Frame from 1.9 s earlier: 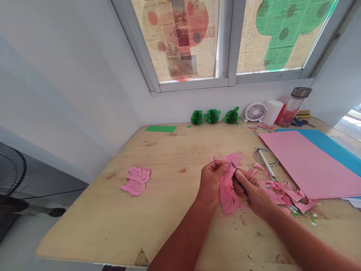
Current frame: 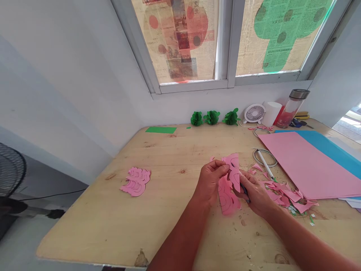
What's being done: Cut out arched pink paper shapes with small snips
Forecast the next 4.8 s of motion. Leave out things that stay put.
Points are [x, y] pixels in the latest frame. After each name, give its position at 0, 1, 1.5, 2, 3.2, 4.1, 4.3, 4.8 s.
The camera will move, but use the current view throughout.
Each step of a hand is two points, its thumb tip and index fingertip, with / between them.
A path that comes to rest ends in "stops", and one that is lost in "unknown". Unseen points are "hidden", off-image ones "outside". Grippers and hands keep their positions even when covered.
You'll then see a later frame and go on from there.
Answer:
small dark snips: [241, 187] [241, 186] [240, 186] [238, 186] [236, 180] [233, 177] stops

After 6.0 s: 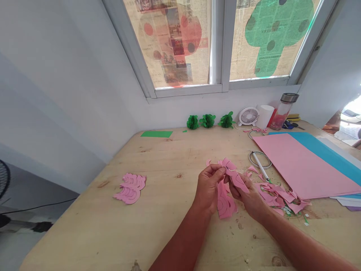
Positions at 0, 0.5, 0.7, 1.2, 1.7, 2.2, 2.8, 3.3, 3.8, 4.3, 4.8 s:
right hand: [230, 175]/[227, 185] [230, 175]/[226, 185] [231, 176]/[228, 184] [229, 176]/[229, 186] [230, 175]/[230, 190] [231, 174]/[233, 191] [231, 174]/[238, 192] [232, 174]/[230, 190] [232, 174]/[236, 193] [231, 177]/[226, 187] [231, 176]/[226, 186]

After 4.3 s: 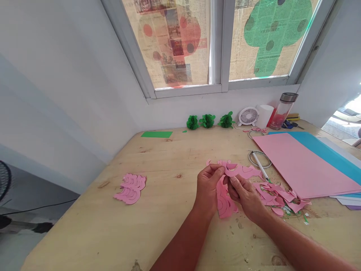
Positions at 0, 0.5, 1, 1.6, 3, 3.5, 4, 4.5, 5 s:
left hand: [226, 168]/[227, 173] [227, 168]/[226, 174] [228, 170]/[226, 174] [226, 169]/[225, 171] [230, 171]/[228, 175] stops
right hand: [230, 176]/[226, 187] [230, 176]/[225, 185] [231, 176]/[227, 186] [234, 171]/[238, 187] [232, 177]/[232, 191] unknown

